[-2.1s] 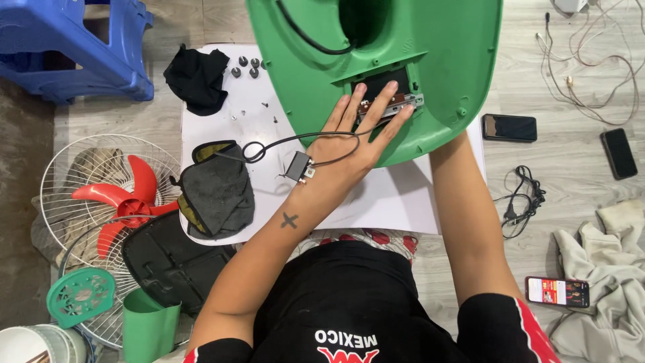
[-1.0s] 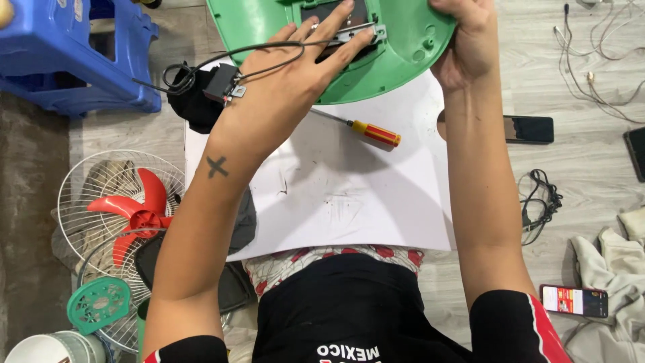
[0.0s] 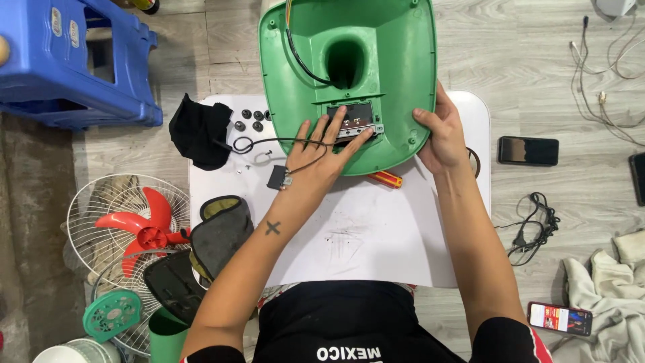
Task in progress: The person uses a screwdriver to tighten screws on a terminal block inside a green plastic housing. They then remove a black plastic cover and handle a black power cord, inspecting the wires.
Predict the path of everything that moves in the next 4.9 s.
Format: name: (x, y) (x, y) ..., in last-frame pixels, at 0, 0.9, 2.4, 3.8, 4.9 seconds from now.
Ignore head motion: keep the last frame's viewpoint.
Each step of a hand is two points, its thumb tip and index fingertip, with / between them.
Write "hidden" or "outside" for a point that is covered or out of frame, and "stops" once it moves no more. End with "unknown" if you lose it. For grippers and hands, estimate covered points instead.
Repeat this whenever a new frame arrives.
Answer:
metal and brown terminal block: (357, 129) (352, 135) (340, 130) stops
small black capacitor with wire: (278, 177) hidden (331, 183) stops
left hand: (343, 144)/(372, 128) (346, 200)/(356, 180) (287, 141)/(287, 136) (310, 128)/(311, 126) (315, 134)/(317, 132)
right hand: (413, 113)/(422, 73) (415, 117)/(430, 78) (396, 129)/(377, 102) (356, 137)/(346, 120) (355, 139)/(345, 120)

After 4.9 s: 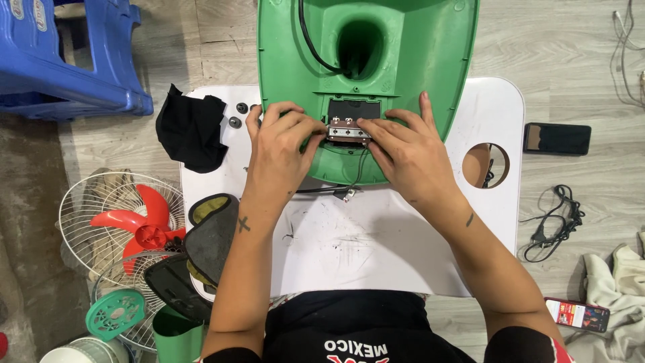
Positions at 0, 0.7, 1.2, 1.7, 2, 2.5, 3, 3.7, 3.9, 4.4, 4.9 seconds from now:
metal and brown terminal block: (349, 131) (348, 131) (347, 132) (355, 130) (352, 130) (358, 130) (361, 128) (363, 128) stops
left hand: (323, 134)/(325, 132) (258, 140)/(272, 118) (242, 170)/(240, 167) (364, 140)/(368, 133) (375, 137)/(371, 131) (296, 128)/(252, 83) (299, 124)/(261, 78) (304, 125)/(267, 80) stops
right hand: (369, 138)/(358, 118) (369, 138)/(358, 119) (388, 145)/(363, 112) (379, 140)/(376, 135) (386, 134)/(386, 135) (397, 129)/(396, 132) (402, 129)/(398, 133) (402, 137)/(399, 133) (403, 137)/(399, 129) (400, 133)/(406, 122) (397, 193)/(411, 169)

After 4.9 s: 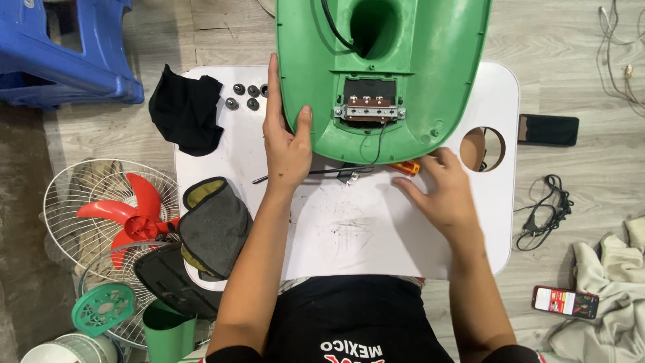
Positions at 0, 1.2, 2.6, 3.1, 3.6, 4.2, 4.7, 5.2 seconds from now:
green plastic fan base: (378, 61) (374, 65) (369, 76) (369, 76) (369, 73) (379, 32) (377, 39) (375, 42)
red and yellow screwdriver: (399, 165) (440, 182) (530, 116) (533, 118) (466, 142) (508, 58) (492, 63) (495, 74)
metal and brown terminal block: (370, 111) (368, 110) (365, 112) (365, 112) (365, 113) (370, 98) stops
left hand: (308, 109)/(275, 60) (305, 111)/(270, 57) (305, 123)/(266, 63) (305, 120)/(265, 62) (305, 124)/(265, 62) (310, 107)/(269, 48) (308, 112)/(271, 50) (311, 102)/(283, 63)
right hand: (397, 180)/(411, 157) (426, 179)/(428, 175) (515, 97)/(509, 94) (520, 102)/(508, 88) (460, 112)/(505, 107) (510, 72)/outside (482, 98)/(526, 46) (483, 66)/(548, 11)

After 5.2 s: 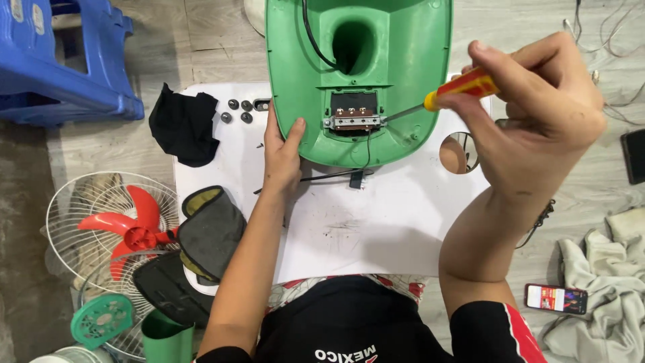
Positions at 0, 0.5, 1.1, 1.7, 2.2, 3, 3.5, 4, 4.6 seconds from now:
green plastic fan base: (357, 71) (356, 76) (354, 88) (354, 88) (355, 87) stops
red and yellow screwdriver: (437, 99) (428, 110) (420, 110) (416, 115) (423, 113) (426, 128) (428, 132) (465, 130) (360, 134)
left hand: (303, 123)/(278, 90) (302, 121)/(294, 99) (305, 121)/(306, 110) stops
right hand: (437, 90)/(475, 51) (428, 99)/(459, 57) (435, 94)/(445, 93) (435, 106)/(443, 92) (439, 100)/(447, 91) (438, 127)/(448, 102) (440, 127)/(460, 98) (490, 123)/(521, 121) (367, 117)/(393, 91)

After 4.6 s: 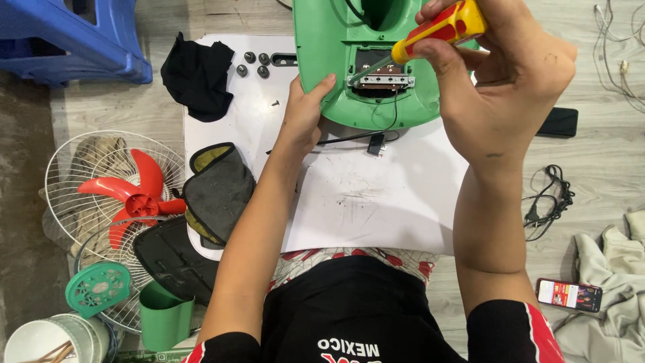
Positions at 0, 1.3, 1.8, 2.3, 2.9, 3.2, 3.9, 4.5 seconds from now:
green plastic fan base: (381, 40) (381, 41) (380, 41) (381, 38) (382, 37) (382, 34) (382, 32) (384, 17)
red and yellow screwdriver: (405, 49) (413, 46) (401, 53) (390, 52) (379, 54) (375, 60) (384, 53) (393, 53)
right hand: (412, 34)/outside (426, 29)/outside (392, 43)/outside (404, 48)/outside (383, 58)/outside (368, 65)/(375, 0) (380, 64)/(379, 5) (393, 67)/(384, 7)

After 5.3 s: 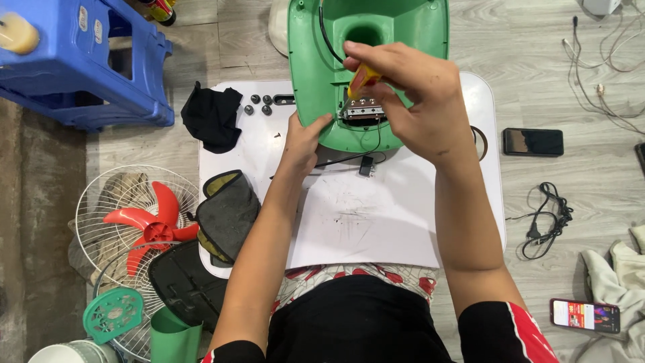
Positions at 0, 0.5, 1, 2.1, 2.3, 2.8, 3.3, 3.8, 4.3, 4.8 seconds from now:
red and yellow screwdriver: (358, 85) (360, 85) (358, 86) (353, 92) (352, 96) (355, 87) (391, 108) (395, 197) (387, 207) (387, 207)
right hand: (367, 97)/(344, 50) (360, 93)/(346, 53) (355, 82)/(353, 32) (350, 98)/(342, 58) (357, 110)/(339, 71) (355, 90)/(352, 51) (423, 97)/(466, 61) (422, 203)/(436, 187) (385, 187)/(393, 164) (362, 175)/(377, 165)

